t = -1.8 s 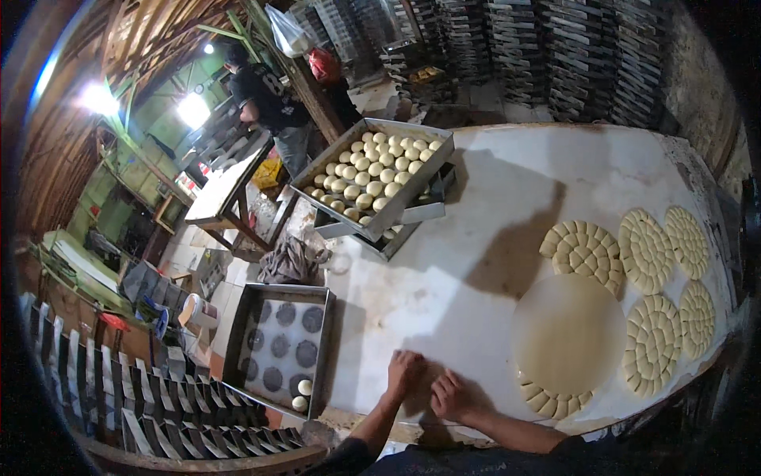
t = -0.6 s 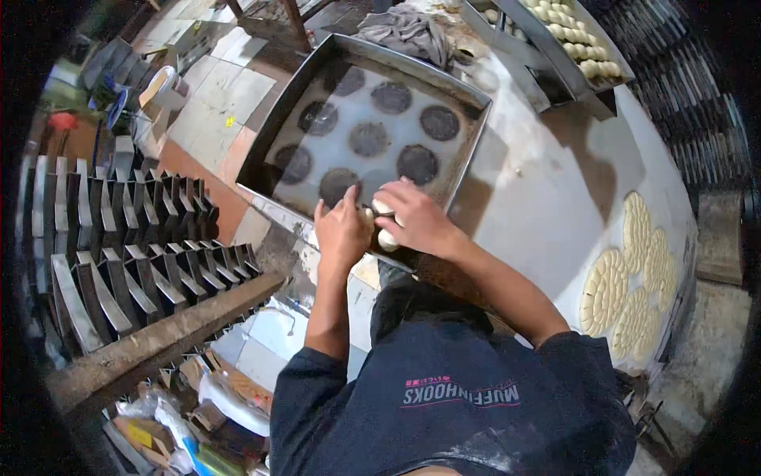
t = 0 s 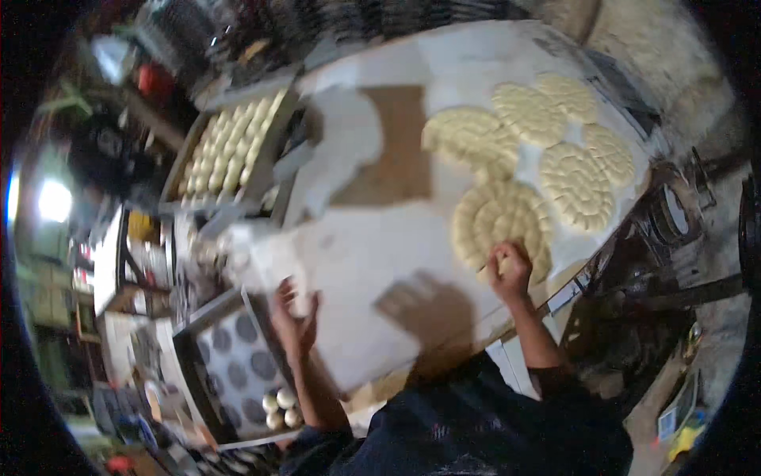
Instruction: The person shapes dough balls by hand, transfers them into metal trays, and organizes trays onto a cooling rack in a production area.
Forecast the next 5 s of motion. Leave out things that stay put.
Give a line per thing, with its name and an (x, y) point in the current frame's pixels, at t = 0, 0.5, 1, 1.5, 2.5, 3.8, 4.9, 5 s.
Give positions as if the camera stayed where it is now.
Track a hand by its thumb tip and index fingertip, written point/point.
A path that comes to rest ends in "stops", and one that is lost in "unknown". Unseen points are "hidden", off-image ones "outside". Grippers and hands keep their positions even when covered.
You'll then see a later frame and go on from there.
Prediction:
pale dough ball: hidden (418, 137) (356, 274) (350, 346) (336, 317) (265, 422) hidden hidden
pale dough ball: hidden hidden (366, 275) (395, 319) (399, 300) (252, 413) hidden hidden
left hand: (318, 300)/(292, 287) (419, 142)/(401, 139) (347, 261)/(351, 257) (351, 348)/(341, 342) (350, 310)/(343, 306) (269, 423)/(254, 417) (478, 166)/(468, 172) (477, 171)/(471, 173)
right hand: (493, 255)/(497, 252) (540, 262)/(546, 263) (504, 255)/(505, 252) (386, 318)/(393, 307) (395, 308)/(396, 301) (263, 412)/(251, 408) (550, 261)/(553, 258) (552, 260)/(555, 257)

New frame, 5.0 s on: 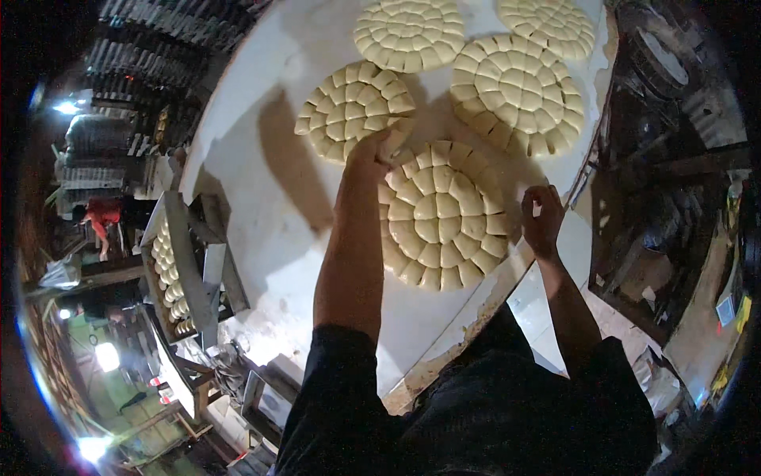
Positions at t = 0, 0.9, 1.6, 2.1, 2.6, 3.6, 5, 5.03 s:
pale dough ball: (383, 145) (348, 375) (362, 393) (373, 388) (342, 392) (327, 452) (323, 459) (323, 459)
pale dough ball: (401, 129) (373, 332) (430, 322) (423, 317) (386, 301) (313, 446) stops
left hand: (386, 134)/(384, 136) (354, 367)/(343, 363) (368, 379)/(357, 377) (376, 373)/(368, 368) (349, 378)/(343, 377) (333, 450)/(326, 449) (332, 243)/(343, 240) (337, 257)/(347, 251)
right hand: (528, 198)/(531, 193) (365, 342)/(367, 332) (415, 334)/(413, 324) (419, 335)/(406, 328) (379, 313)/(374, 309) (319, 450)/(309, 449) (357, 208)/(363, 198) (361, 220)/(368, 211)

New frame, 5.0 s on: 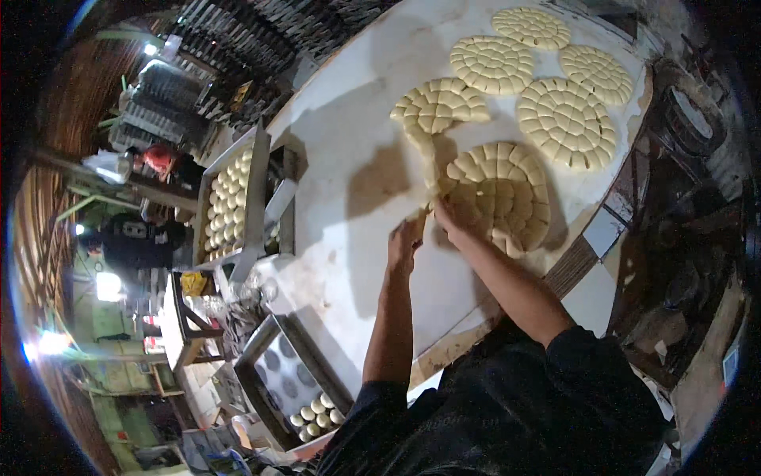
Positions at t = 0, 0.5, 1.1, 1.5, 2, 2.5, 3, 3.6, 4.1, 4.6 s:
pale dough ball: (419, 220) (387, 336) (379, 318) (352, 327) (343, 328) (375, 355) (348, 361) (340, 329) (345, 351) (345, 352)
pale dough ball: (436, 196) (416, 291) (425, 300) (421, 286) (409, 275) (404, 305) (353, 346) (441, 281) (418, 286) (395, 275)
left hand: (408, 218)/(417, 218) (385, 339)/(382, 329) (389, 307)/(382, 307) (364, 314)/(360, 313) (352, 318)/(347, 317) (381, 347)/(378, 337) (351, 355)/(345, 348) (344, 313)/(327, 307) (354, 343)/(346, 341) (354, 343)/(347, 341)
right hand: (435, 196)/(440, 194) (412, 292)/(421, 280) (422, 307)/(420, 297) (419, 296)/(417, 288) (400, 281)/(399, 277) (394, 294)/(392, 299) (341, 346)/(354, 343) (420, 283)/(429, 277) (413, 297)/(413, 288) (393, 281)/(390, 277)

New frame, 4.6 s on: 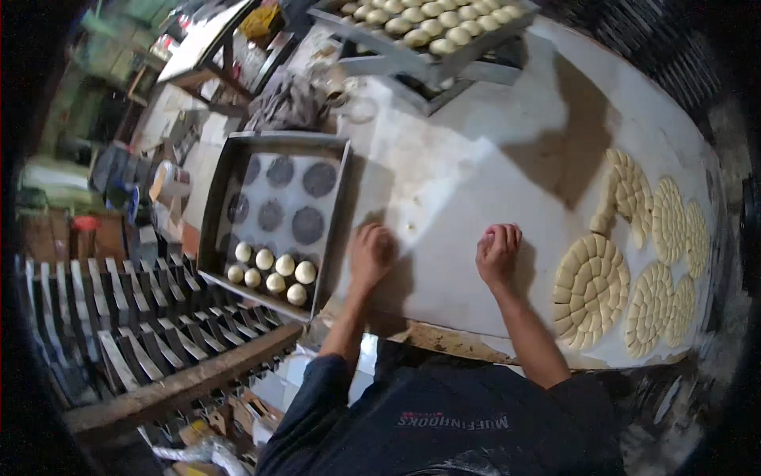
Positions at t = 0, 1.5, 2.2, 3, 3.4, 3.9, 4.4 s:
pale dough ball: (373, 248) (216, 259) stops
pale dough ball: (492, 245) (226, 265) stops
pale dough ball: hidden hidden (508, 200) (370, 287) (421, 283) (383, 282) (402, 278)
pale dough ball: hidden hidden (507, 221) (512, 319) (459, 302) (481, 296) (487, 274)
left hand: (388, 247)/(385, 239) (531, 245)/(535, 226) (531, 211)/(522, 194) (389, 285)/(388, 273) (438, 280)/(436, 272) (388, 270)/(389, 260) (408, 278)/(411, 262)
right hand: (483, 245)/(485, 240) (577, 292)/(583, 292) (597, 335)/(600, 337) (508, 311)/(518, 309) (456, 297)/(463, 289) (477, 288)/(480, 283) (483, 268)/(484, 263)

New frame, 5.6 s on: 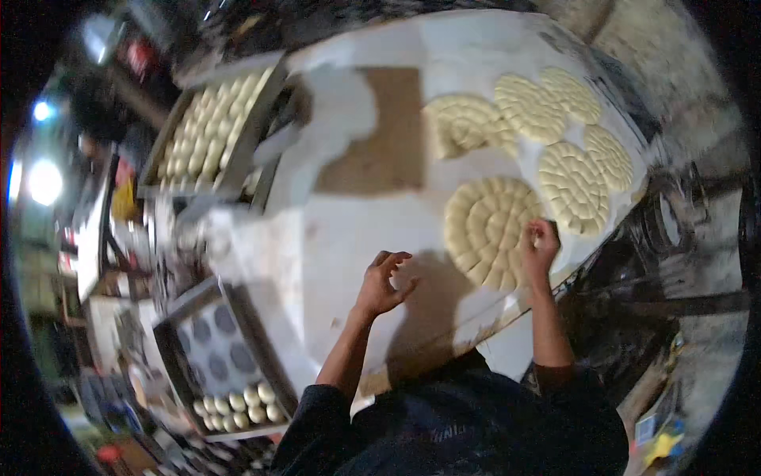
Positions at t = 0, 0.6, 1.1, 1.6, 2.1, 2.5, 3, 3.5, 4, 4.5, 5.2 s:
pale dough ball: hidden (403, 175) (379, 318) (323, 341) (291, 306) (331, 302) (305, 342) (300, 347) (288, 336) (287, 374) (237, 378)
pale dough ball: hidden (407, 174) (399, 304) (429, 296) (406, 318) (395, 332) (432, 296) (412, 283) (400, 266) (411, 293) (253, 368)
left hand: (410, 275)/(404, 256) (424, 166)/(401, 164) (378, 315)/(375, 308) (333, 330)/(323, 324) (295, 283)/(294, 282) (342, 285)/(320, 267) (330, 335)/(316, 320) (318, 329)/(312, 327) (299, 325)/(298, 321) (298, 380)/(277, 360) (293, 328)/(279, 321)
right hand: (519, 229)/(523, 228) (546, 262)/(549, 259) (390, 311)/(398, 298) (431, 288)/(437, 282) (401, 323)/(403, 312) (390, 337)/(391, 327) (421, 305)/(422, 296) (404, 284)/(407, 279) (387, 265)/(387, 259) (394, 291)/(396, 291) (398, 310)/(399, 300)

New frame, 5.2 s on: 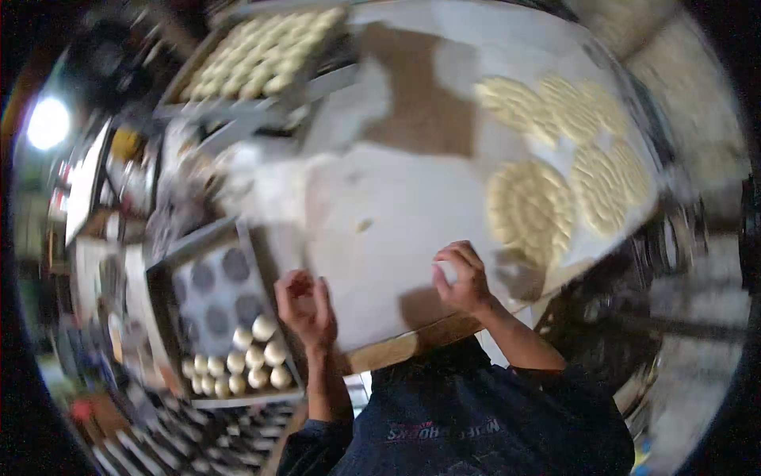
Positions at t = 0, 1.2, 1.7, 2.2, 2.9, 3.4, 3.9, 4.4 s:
pale dough ball: hidden (412, 225) (340, 310) (363, 264) (357, 319) (327, 319) (342, 332) (243, 301)
pale dough ball: hidden (429, 239) (433, 253) (432, 263) (452, 274) (441, 246) (454, 261) (242, 302)
left hand: (322, 281)/(307, 272) (418, 227)/(417, 218) (346, 314)/(331, 307) (377, 257)/(367, 256) (368, 305)/(366, 298) (347, 298)/(346, 293) (354, 333)/(345, 309) (248, 308)/(236, 290)
right hand: (438, 272)/(440, 262) (526, 243)/(525, 241) (419, 254)/(429, 243) (417, 273)/(421, 255) (441, 284)/(440, 275) (429, 249)/(429, 241) (446, 257)/(444, 257) (257, 306)/(246, 294)

